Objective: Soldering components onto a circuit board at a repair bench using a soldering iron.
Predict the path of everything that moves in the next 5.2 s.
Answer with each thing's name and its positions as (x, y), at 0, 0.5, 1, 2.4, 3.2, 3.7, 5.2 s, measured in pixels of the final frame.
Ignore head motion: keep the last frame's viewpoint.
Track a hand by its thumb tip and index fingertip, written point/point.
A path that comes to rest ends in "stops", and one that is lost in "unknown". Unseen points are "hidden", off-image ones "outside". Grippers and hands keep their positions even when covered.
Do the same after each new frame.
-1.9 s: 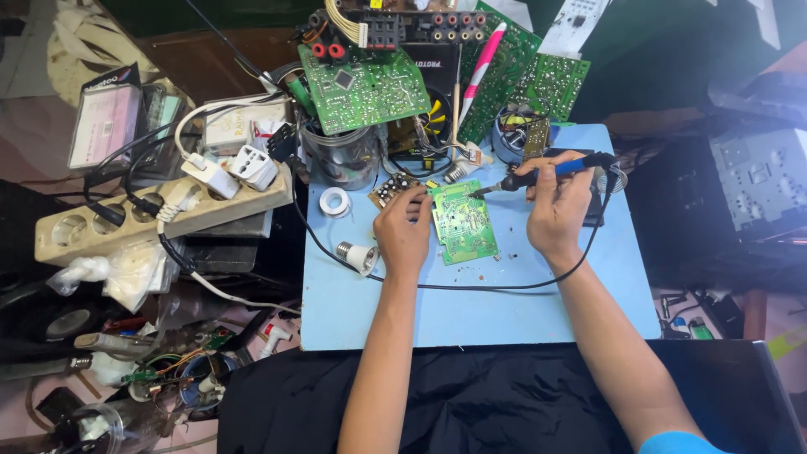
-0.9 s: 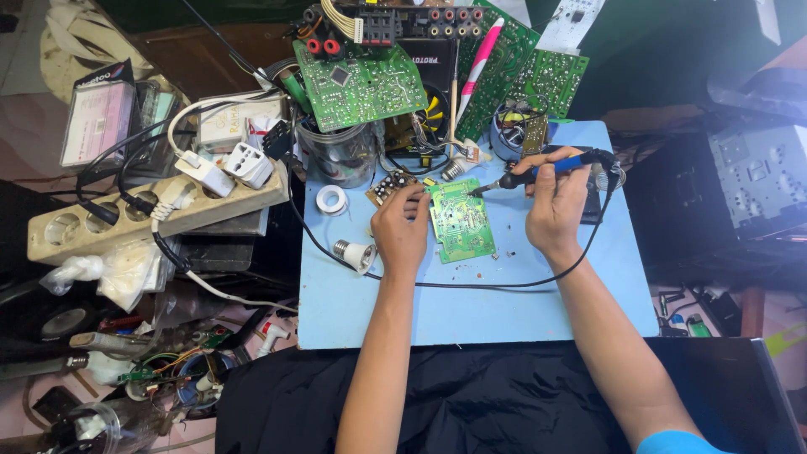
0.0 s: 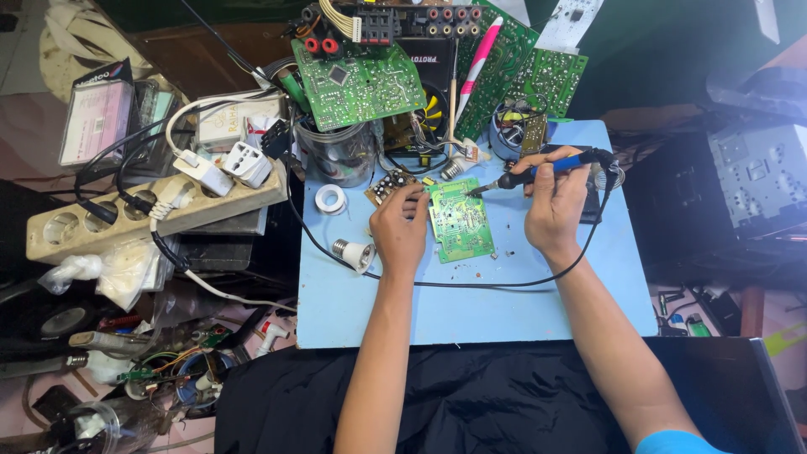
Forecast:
blue-handled soldering iron: (543, 170) (542, 170) (542, 171) (541, 169) (542, 164) (554, 170) (567, 181)
small green circuit board: (462, 219) (461, 221) (461, 220) (461, 220) (462, 220) (475, 248) (475, 248)
left hand: (424, 195)/(421, 188) (424, 195)/(421, 188) (424, 195)/(420, 188) (424, 195)/(421, 188) (424, 196)/(421, 187) (449, 190)/(452, 187) (580, 175)/(583, 175)
right hand: (551, 164)/(548, 161) (548, 164)/(547, 162) (548, 164)/(548, 161) (546, 163)/(541, 156) (552, 159)/(554, 144) (552, 170)/(567, 142) (536, 180)/(545, 148)

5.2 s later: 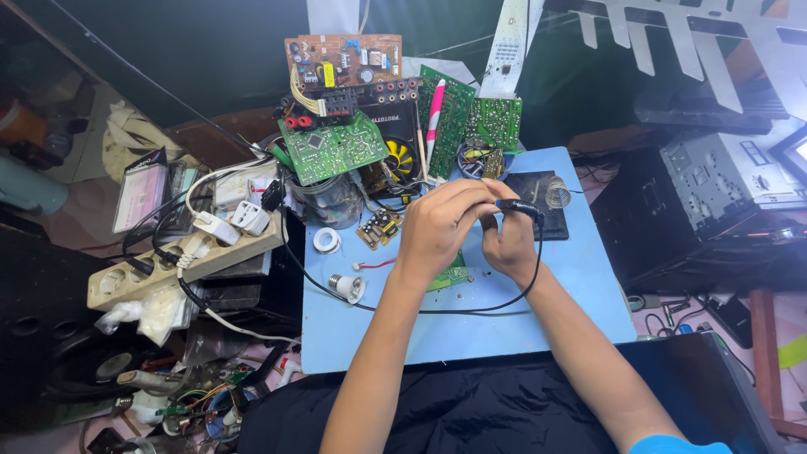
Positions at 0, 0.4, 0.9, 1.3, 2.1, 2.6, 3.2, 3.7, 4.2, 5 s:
blue-handled soldering iron: (498, 204) (493, 207) (490, 209) (489, 210) (489, 208) (489, 210) (489, 219) (489, 219) (486, 219) (492, 202)
small green circuit board: (448, 270) (448, 270) (448, 270) (448, 270) (448, 270) (448, 270) (448, 270) (448, 270) (448, 270) (430, 252)
left hand: (494, 199)/(497, 199) (487, 202)/(489, 205) (481, 206)/(485, 206) (478, 205)/(486, 205) (477, 205)/(481, 205) (482, 207)/(490, 202) (485, 217)/(487, 213) (489, 220)/(486, 213) (482, 216)/(484, 212) (402, 233)/(401, 223)
right hand: (483, 206)/(486, 179) (479, 206)/(479, 181) (477, 211)/(475, 186) (477, 210)/(477, 184) (474, 211)/(478, 183) (479, 210)/(484, 178) (473, 214)/(486, 179) (464, 216)/(481, 182) (471, 217)/(480, 186) (480, 192)/(487, 196)

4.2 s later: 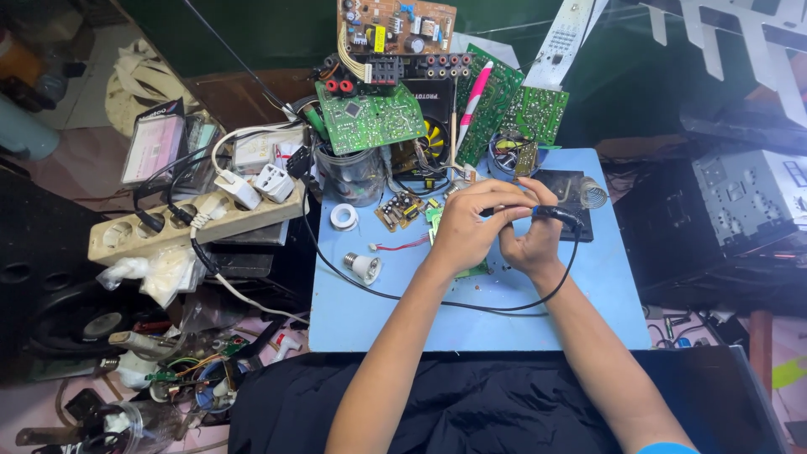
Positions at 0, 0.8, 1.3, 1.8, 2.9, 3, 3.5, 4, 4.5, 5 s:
blue-handled soldering iron: (530, 211) (536, 194) (530, 194) (517, 196) (524, 192) (523, 192) (522, 195) (518, 195) (513, 193) (522, 184)
small green circuit board: (472, 266) (458, 240) stops
left hand: (530, 206)/(534, 203) (433, 217)/(432, 207) (425, 213)/(426, 202) (428, 218)/(426, 208) (422, 215)/(423, 211) (423, 215)/(420, 211) (423, 218)/(416, 213) (423, 216)/(421, 206) stops
right hand: (507, 208)/(524, 176) (525, 182)/(530, 187) (527, 183)/(534, 179) (498, 193)/(518, 186) (522, 186)/(520, 186) (523, 185)/(521, 185) (524, 186)/(522, 185) (499, 194)/(517, 182) (499, 194)/(512, 184) (512, 181)/(521, 174)

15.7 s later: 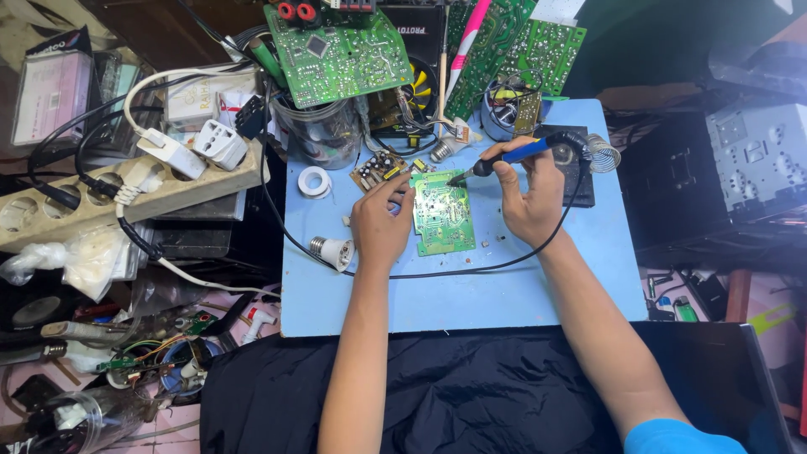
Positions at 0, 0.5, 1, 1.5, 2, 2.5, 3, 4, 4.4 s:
blue-handled soldering iron: (511, 156) (513, 155) (514, 154) (512, 155) (512, 156) (514, 155) (513, 160) (483, 81) (488, 78)
small green circuit board: (443, 213) (443, 213) (443, 212) (444, 214) (444, 213) (444, 212) (443, 213) (442, 184) (445, 188)
left hand: (410, 191)/(409, 175) (411, 191)/(409, 176) (411, 191)/(409, 176) (411, 191)/(409, 177) (411, 190)/(410, 176) (411, 191)/(410, 177) (411, 192)/(410, 176) (405, 159)/(403, 144) (406, 170)/(403, 151)
right hand: (498, 161)/(506, 150) (501, 156)/(508, 148) (501, 155)/(507, 148) (498, 156)/(507, 148) (497, 159)/(505, 151) (500, 158)/(508, 150) (498, 159)/(510, 151) (469, 98)/(469, 97) (471, 90)/(470, 100)

